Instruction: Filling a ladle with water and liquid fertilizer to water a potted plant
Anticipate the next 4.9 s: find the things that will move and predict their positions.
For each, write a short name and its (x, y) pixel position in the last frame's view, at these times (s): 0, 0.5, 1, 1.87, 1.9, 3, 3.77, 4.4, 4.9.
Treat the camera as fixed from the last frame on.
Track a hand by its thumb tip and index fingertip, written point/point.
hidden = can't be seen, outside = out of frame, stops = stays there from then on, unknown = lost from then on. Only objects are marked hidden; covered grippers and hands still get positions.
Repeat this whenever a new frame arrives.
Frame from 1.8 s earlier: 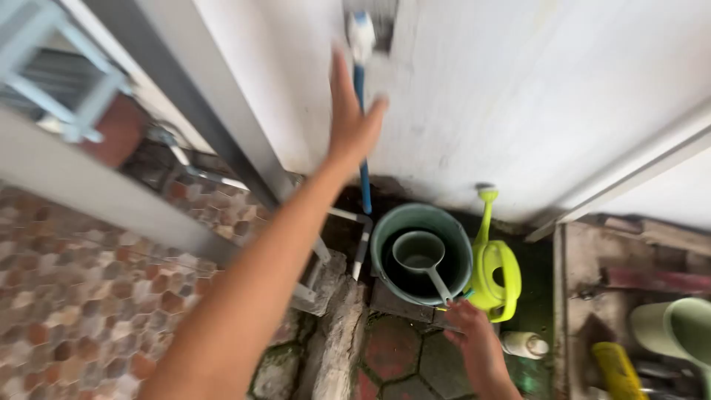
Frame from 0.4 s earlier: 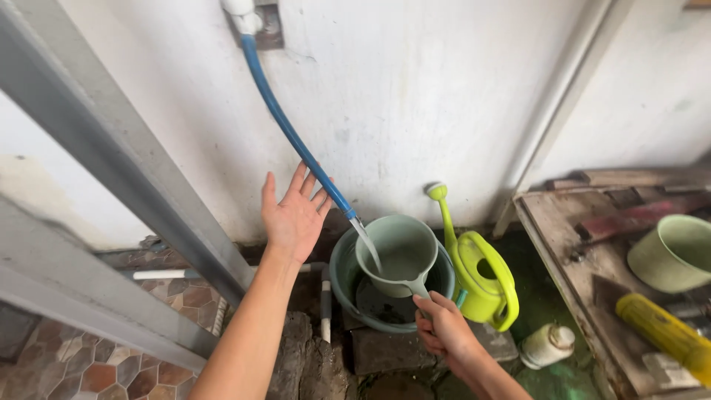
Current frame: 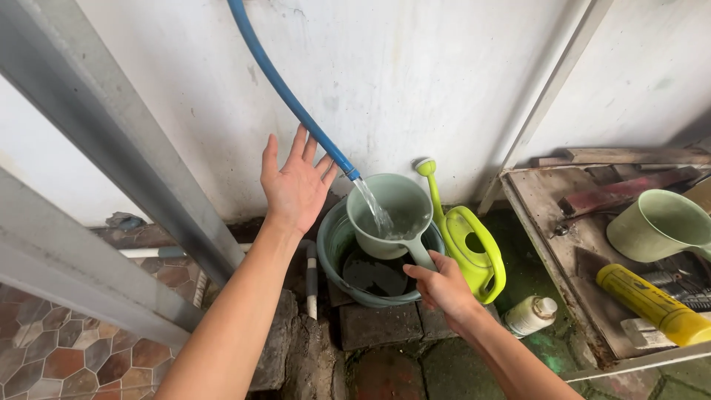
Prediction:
pale green plastic ladle: (390, 216) (395, 219) (403, 221) (404, 221) (404, 220) (426, 195) (489, 177) (444, 198) (409, 219)
blue hose: (283, 91) (284, 95) (287, 91) (289, 97) (290, 100) (300, 130) (318, 144) (339, 139) (334, 135)
left hand: (274, 136)/(309, 115) (267, 135)/(304, 115) (275, 137)/(308, 118) (276, 140)/(308, 122) (276, 140)/(307, 121) (334, 171)/(307, 142) (339, 174)/(315, 142) (372, 170)/(341, 130) (357, 160)/(340, 131)
right hand: (404, 269)/(414, 272) (404, 275)/(411, 276) (410, 278)/(414, 276) (423, 264)/(427, 287) (424, 265)/(429, 285) (438, 260)/(447, 264) (500, 252)/(511, 242) (448, 262)/(449, 265) (425, 260)/(432, 270)

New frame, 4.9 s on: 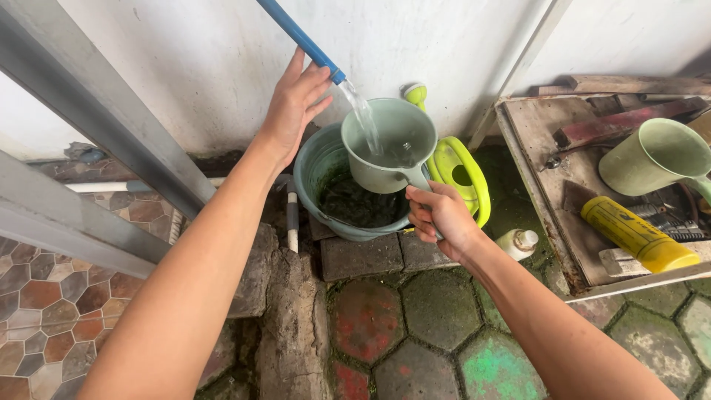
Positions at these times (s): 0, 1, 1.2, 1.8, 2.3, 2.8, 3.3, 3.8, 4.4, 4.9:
pale green plastic ladle: (389, 144) (384, 146) (384, 148) (409, 135) (425, 132) (432, 97) (406, 145) (385, 145) stops
blue hose: (298, 36) (295, 35) (298, 36) (289, 44) (258, 58) (254, 60) (286, 50) (296, 39) (297, 30) (297, 24)
left hand: (327, 70)/(310, 37) (313, 60)/(304, 37) (315, 61)/(305, 37) (307, 58)/(304, 42) (265, 59)/(268, 86) (239, 56)/(256, 56) (299, 53)/(301, 58) (297, 44)/(311, 48) (293, 38)/(315, 44) (295, 33)/(319, 40)
right hand: (406, 191)/(413, 201) (403, 181)/(406, 204) (405, 181)/(407, 201) (417, 190)/(429, 203) (429, 193)/(440, 199) (436, 183)/(445, 186) (423, 193)/(426, 208) (408, 188)/(411, 198) (406, 187)/(409, 198) (400, 192)/(411, 199)

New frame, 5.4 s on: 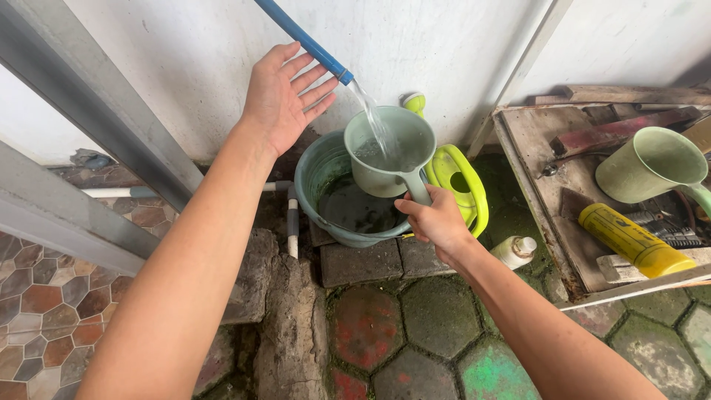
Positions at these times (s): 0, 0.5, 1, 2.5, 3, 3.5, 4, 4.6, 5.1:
pale green plastic ladle: (390, 150) (396, 150) (395, 152) (397, 155) (399, 155) (395, 157) (395, 155) (413, 142) (444, 120)
blue hose: (301, 37) (303, 35) (303, 37) (306, 38) (306, 37) (306, 37) (309, 38) (254, 47) outside
left hand: (298, 46)/(321, 51) (303, 47)/(322, 50) (302, 48)/(322, 49) (304, 49)/(325, 48) (306, 49)/(325, 49) (306, 49)/(325, 47) (306, 48)/(326, 46) (243, 26)/(242, 31) outside
right hand: (396, 204)/(409, 207) (402, 205)/(416, 206) (403, 209)/(416, 208) (403, 212)/(415, 209) (406, 214)/(416, 209) (404, 217)/(414, 213) (403, 217)/(413, 213) (424, 211)/(432, 208) (459, 215)/(468, 211)

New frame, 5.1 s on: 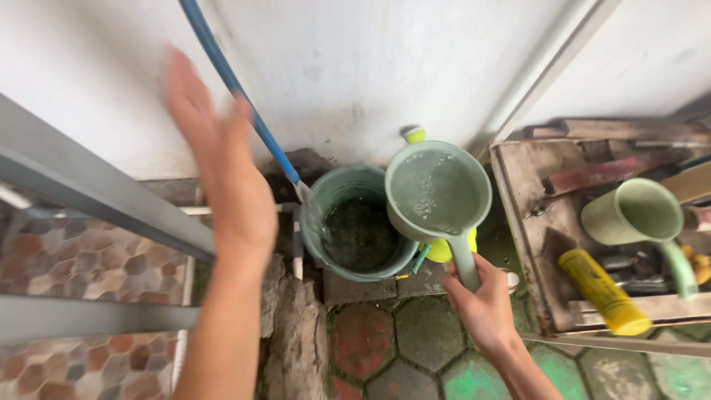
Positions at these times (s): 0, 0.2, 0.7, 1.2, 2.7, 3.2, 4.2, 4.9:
pale green plastic ladle: (438, 193) (500, 170) hidden hidden hidden hidden hidden hidden
left hand: (245, 100)/(163, 52) (295, 161)/(293, 140) unknown
right hand: (444, 282)/(453, 281) (503, 308)/(515, 302) unknown

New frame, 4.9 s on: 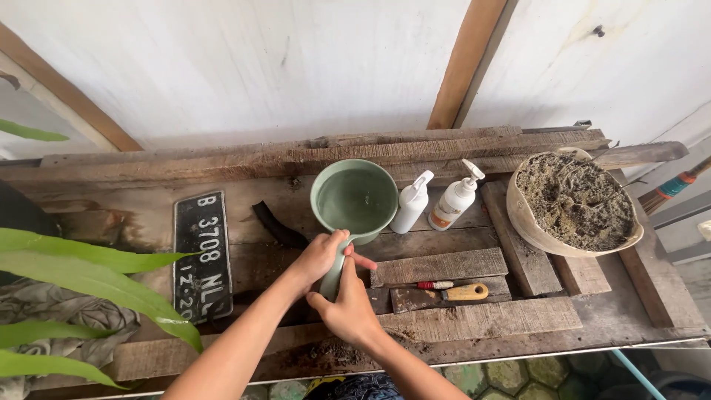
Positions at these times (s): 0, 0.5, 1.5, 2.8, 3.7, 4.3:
left hand: (349, 236)/(343, 254) (341, 217)/(331, 222) unknown
right hand: (312, 295)/(338, 252) (422, 279)/(425, 288) unknown

